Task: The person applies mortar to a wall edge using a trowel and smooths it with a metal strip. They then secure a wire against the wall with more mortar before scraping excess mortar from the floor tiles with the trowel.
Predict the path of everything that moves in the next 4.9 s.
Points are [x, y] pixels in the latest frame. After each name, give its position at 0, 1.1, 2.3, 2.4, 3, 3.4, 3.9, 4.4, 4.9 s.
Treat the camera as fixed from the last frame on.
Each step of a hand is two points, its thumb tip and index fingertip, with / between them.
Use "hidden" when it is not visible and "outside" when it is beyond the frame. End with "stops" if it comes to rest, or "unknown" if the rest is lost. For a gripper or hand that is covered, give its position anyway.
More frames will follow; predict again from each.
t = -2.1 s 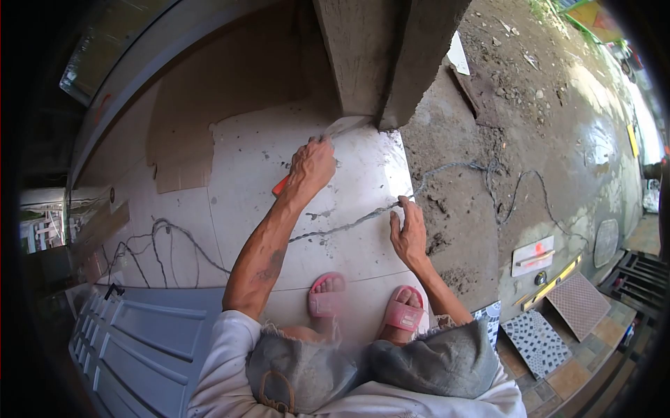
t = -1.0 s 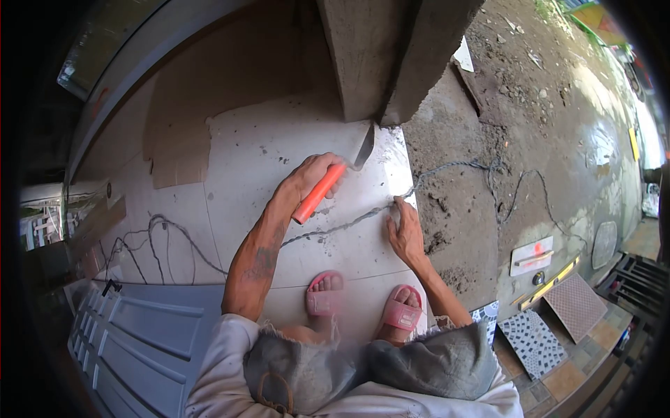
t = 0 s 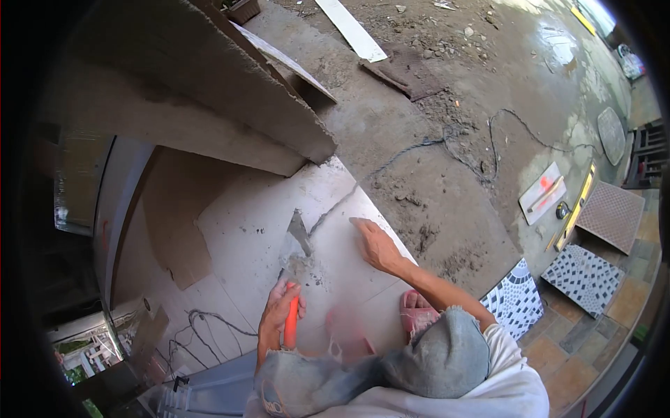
trowel with orange handle: [291, 278] [280, 317] [343, 240] [364, 228] [490, 111] [370, 102] [356, 93] [348, 93] [353, 112]
left hand: [299, 285]/[300, 286] [312, 282]/[306, 280] [364, 246]/[362, 254] [388, 241]/[384, 249] [531, 80]/[517, 146] [415, 72]/[416, 121] [394, 68]/[401, 109] [383, 68]/[390, 108] [388, 88]/[391, 129]
right hand: [361, 240]/[354, 221] [527, 236]/[523, 221] [574, 156]/[579, 135] [585, 150]/[585, 129] [625, 152]/[609, 137] [623, 194]/[601, 155] [616, 198]/[596, 157] stops

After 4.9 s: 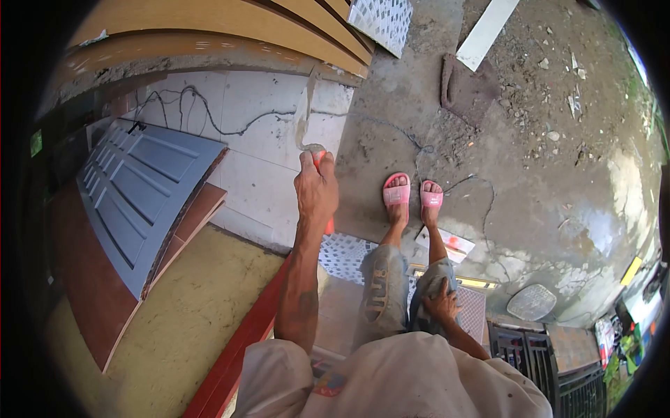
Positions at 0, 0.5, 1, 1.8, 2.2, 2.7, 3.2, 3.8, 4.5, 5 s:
trowel with orange handle: [312, 147] [321, 146] [322, 138] [329, 138] [330, 145] [336, 136] [337, 130] [340, 132] [345, 130] [347, 128]
left hand: [329, 155]/[320, 162] [335, 153]/[327, 160] [336, 145]/[329, 151] [342, 143]/[335, 150] [343, 150]/[337, 156] [349, 144]/[345, 149] [349, 139]/[345, 140] [352, 138]/[347, 138] [356, 135]/[351, 136] [357, 133]/[353, 136]
right hand: [423, 300]/[448, 277] [424, 299]/[449, 278] [423, 298]/[449, 277] [423, 297]/[448, 276] [430, 301]/[452, 278] [454, 199]/[471, 178] [428, 111]/[457, 87] [467, 149]/[489, 133] [488, 185]/[510, 179] [488, 187]/[511, 180]

